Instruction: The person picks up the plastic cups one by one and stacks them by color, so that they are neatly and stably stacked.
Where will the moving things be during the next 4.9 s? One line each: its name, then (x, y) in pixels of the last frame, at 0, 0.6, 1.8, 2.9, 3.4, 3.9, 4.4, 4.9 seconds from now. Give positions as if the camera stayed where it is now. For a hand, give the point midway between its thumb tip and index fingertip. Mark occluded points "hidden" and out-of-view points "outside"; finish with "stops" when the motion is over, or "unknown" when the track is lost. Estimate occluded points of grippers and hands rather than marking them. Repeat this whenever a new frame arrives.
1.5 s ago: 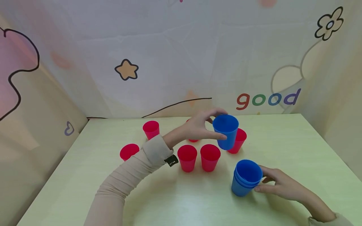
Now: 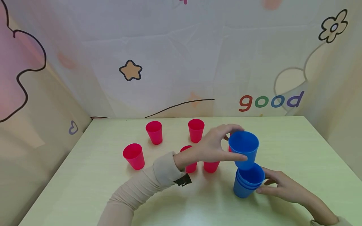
blue plastic cup: (244, 149) (245, 154) (249, 164) (252, 171) (252, 171) (252, 171) (252, 171) (255, 168)
left hand: (242, 141) (243, 145) (247, 157) (248, 167) (237, 160) (220, 156) (204, 155) (188, 151)

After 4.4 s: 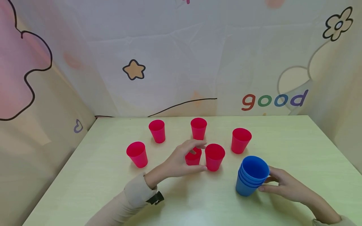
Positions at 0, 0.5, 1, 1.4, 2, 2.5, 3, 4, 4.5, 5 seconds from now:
blue plastic cup: (255, 169) (258, 166) (260, 164) (262, 162) (267, 159) (271, 158) (272, 156) stops
stack of blue plastic cups: (249, 183) (252, 181) (254, 178) (256, 175) (260, 173) (263, 172) stops
left hand: (206, 153) (191, 150) (178, 148) (170, 146) (160, 145) (152, 144) (142, 144) (140, 146) stops
right hand: (252, 174) (254, 170) (257, 168) (259, 166) (263, 163) (266, 162) (268, 160) (275, 154) (282, 144) (257, 143)

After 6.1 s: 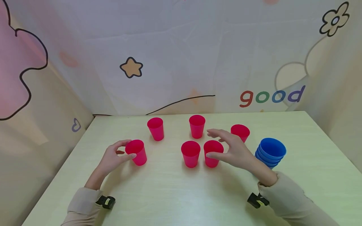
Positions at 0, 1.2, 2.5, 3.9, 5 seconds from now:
red plastic cup: (191, 154) (191, 154) (181, 147) (160, 139) (144, 134)
right hand: (207, 141) (192, 145) (183, 140) (164, 131) (147, 128)

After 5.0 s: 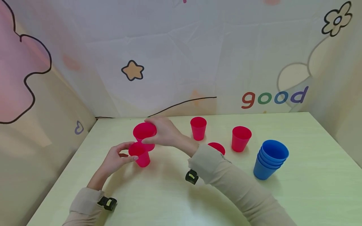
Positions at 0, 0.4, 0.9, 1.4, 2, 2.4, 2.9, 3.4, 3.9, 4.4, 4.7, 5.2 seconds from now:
red plastic cup: (145, 136) (139, 136) (136, 139) (136, 142) (137, 147) (138, 149) stops
right hand: (149, 131) (143, 130) (141, 132) (141, 135) (142, 141) (142, 143) (142, 143) (143, 141) (149, 144) (157, 145) (165, 147) (184, 147)

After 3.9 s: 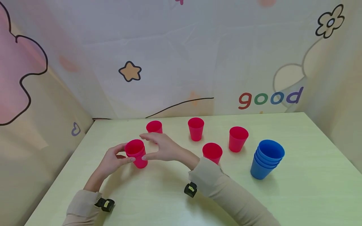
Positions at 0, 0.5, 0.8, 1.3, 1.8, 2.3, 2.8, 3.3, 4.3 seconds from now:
right hand: (146, 145) (155, 146) (163, 148) (181, 147) (195, 148) (207, 148) (213, 148) stops

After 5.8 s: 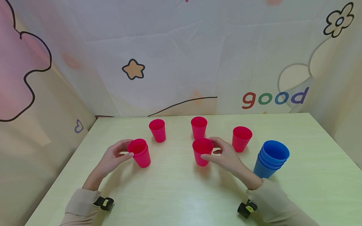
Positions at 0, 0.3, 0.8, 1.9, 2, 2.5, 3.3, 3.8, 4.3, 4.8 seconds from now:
red plastic cup: (203, 152) (200, 151) (193, 147) (177, 137) (176, 136) (170, 133) (155, 131) (148, 131) (142, 131) (140, 132)
right hand: (204, 145) (201, 143) (195, 141) (181, 131) (180, 131) (173, 127) (160, 125) (153, 125) (148, 126) (146, 127)

